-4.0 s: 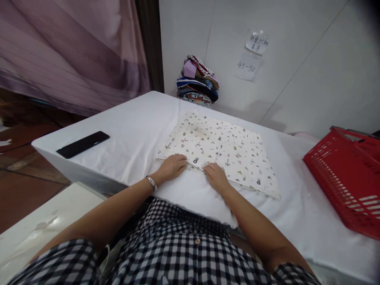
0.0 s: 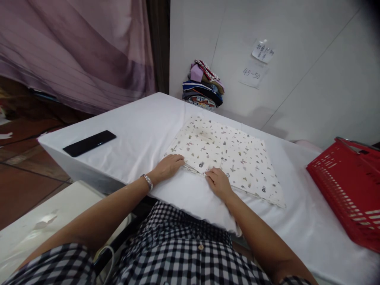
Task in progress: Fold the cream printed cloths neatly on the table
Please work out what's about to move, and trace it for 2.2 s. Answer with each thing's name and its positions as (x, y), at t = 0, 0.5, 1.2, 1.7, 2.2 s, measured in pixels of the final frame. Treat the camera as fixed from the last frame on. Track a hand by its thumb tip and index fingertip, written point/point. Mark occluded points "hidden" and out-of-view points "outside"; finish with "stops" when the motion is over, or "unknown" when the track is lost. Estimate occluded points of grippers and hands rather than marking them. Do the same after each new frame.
left hand: (181, 164)/(184, 164) (177, 164)/(178, 166) (175, 165)/(180, 163) (172, 164)/(178, 165) (186, 169)/(194, 165)

